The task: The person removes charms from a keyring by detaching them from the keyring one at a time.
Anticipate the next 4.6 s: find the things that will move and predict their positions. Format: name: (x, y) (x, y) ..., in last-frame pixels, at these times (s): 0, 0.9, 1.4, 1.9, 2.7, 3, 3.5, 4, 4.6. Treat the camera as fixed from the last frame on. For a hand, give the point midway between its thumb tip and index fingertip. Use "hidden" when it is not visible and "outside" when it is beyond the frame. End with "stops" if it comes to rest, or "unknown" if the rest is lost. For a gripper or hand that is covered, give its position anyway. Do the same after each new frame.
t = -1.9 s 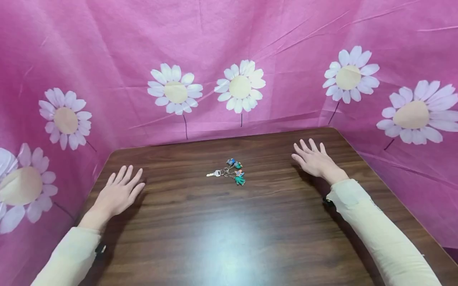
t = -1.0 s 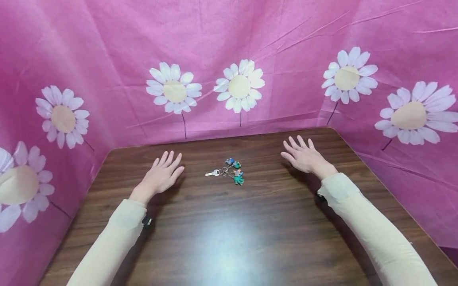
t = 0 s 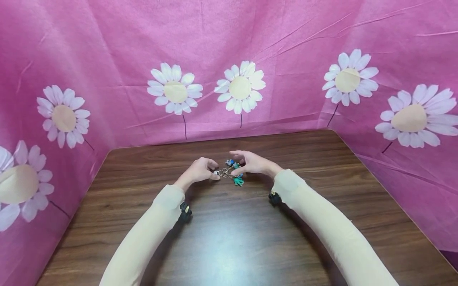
keyring with silver key and colorful charms: (225, 169) (226, 170) (227, 170) (227, 170) (235, 183) (234, 185) (232, 181) (231, 178) (230, 177)
green figure charm with ring: (238, 181) (236, 183) (237, 183) (237, 183) (235, 192) (238, 193) (228, 192) (224, 187) (224, 185)
left hand: (223, 173) (225, 176) (225, 177) (225, 178) (235, 182) (233, 182) (229, 178) (229, 174) (230, 172)
right hand: (234, 163) (230, 177) (230, 177) (230, 178) (243, 183) (240, 183) (237, 181) (239, 176) (238, 176)

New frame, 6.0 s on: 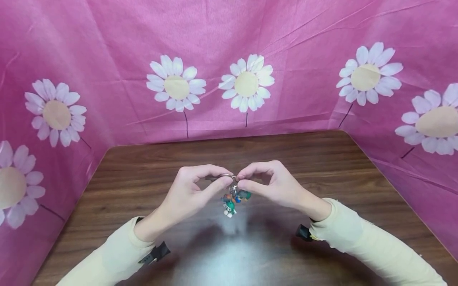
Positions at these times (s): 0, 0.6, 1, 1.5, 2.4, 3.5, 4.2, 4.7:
keyring with silver key and colorful charms: (235, 189) (237, 188) (236, 189) (236, 192) (234, 194) (229, 196) (227, 189) (227, 192)
green figure charm with ring: (230, 206) (232, 204) (231, 205) (232, 205) (232, 205) (233, 210) (236, 201) (244, 199)
right hand: (243, 186) (244, 180) (241, 180) (238, 185) (238, 189) (236, 194) (237, 191) (235, 190)

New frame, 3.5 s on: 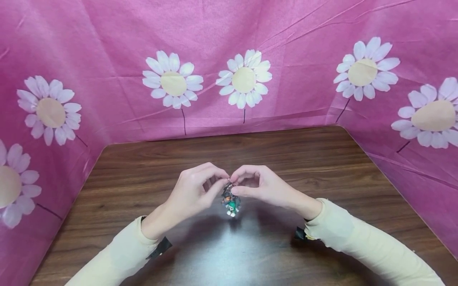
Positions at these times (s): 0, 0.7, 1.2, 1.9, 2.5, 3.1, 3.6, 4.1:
green figure charm with ring: (232, 207) (235, 198) (243, 195) (254, 193) (251, 190) stops
right hand: (235, 191) (235, 187) (234, 186) (244, 182) (239, 184) (237, 188) (235, 185) (237, 182)

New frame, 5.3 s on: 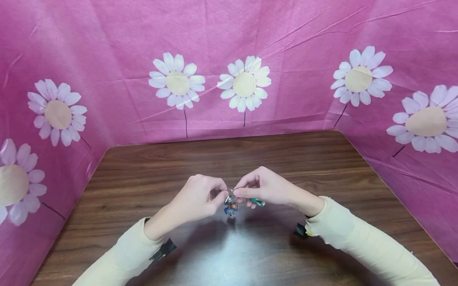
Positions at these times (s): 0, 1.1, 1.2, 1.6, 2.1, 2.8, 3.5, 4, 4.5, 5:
keyring with silver key and colorful charms: (230, 203) (224, 191) (222, 190) (223, 193) (222, 196) (226, 196) (232, 186) (229, 187) (226, 186) (225, 193)
green figure charm with ring: (255, 201) (252, 191) (251, 192) (249, 195) (249, 193) (251, 192) (249, 188) (248, 190) (252, 185) (253, 189)
left hand: (229, 197) (227, 181) (226, 182) (223, 185) (223, 187) (230, 186) (233, 181) (232, 181) (229, 179) (229, 185)
right hand: (239, 198) (238, 185) (238, 187) (236, 188) (235, 188) (234, 186) (236, 177) (236, 177) (239, 175) (240, 180)

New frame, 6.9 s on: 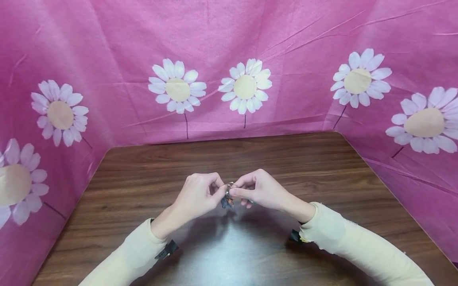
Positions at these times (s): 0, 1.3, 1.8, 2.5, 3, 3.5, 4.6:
right hand: (235, 196) (240, 189) (239, 184) (238, 182) (237, 188) (238, 190) (247, 181)

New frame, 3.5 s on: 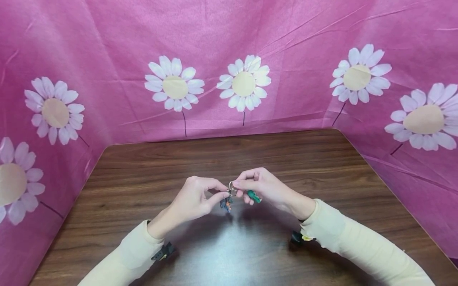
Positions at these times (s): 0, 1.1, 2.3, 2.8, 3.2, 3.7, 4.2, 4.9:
keyring with silver key and colorful charms: (227, 200) (220, 201) (201, 209) (206, 203) (211, 199) (217, 179) (227, 175) (229, 180)
green figure charm with ring: (253, 195) (250, 192) (277, 175) stops
left hand: (233, 196) (226, 193) (203, 204) (209, 196) (213, 193) (218, 174) (226, 168) (226, 171)
right hand: (237, 189) (246, 179) (275, 163) (277, 161) (276, 161) (277, 159) (246, 175) (235, 185)

